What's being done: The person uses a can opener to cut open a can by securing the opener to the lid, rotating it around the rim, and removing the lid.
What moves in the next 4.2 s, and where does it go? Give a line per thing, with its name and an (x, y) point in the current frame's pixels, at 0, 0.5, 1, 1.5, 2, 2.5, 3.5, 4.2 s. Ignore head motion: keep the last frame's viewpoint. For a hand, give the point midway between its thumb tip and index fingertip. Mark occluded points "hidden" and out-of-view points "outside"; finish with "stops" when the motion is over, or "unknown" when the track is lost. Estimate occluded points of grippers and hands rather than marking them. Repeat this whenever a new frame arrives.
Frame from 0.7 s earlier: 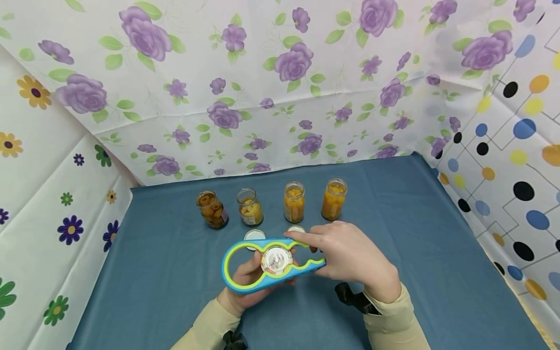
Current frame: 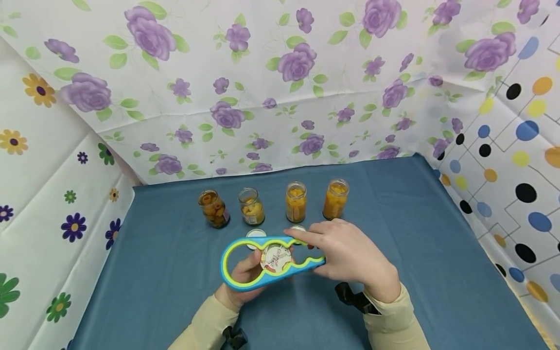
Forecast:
blue and green jar opener: (274, 261) (279, 256) (284, 249) (287, 246) (288, 246) (288, 246) (413, 233) (411, 227)
white printed metal jar lid: (276, 259) (279, 253) (243, 229) (222, 234) (219, 239) stops
left hand: (272, 245) (276, 246) (248, 229) (227, 230) (221, 238) (222, 239) (197, 219) (184, 204)
right hand: (295, 251) (301, 247) (309, 241) (311, 239) (312, 238) (311, 240) (419, 240) (416, 238)

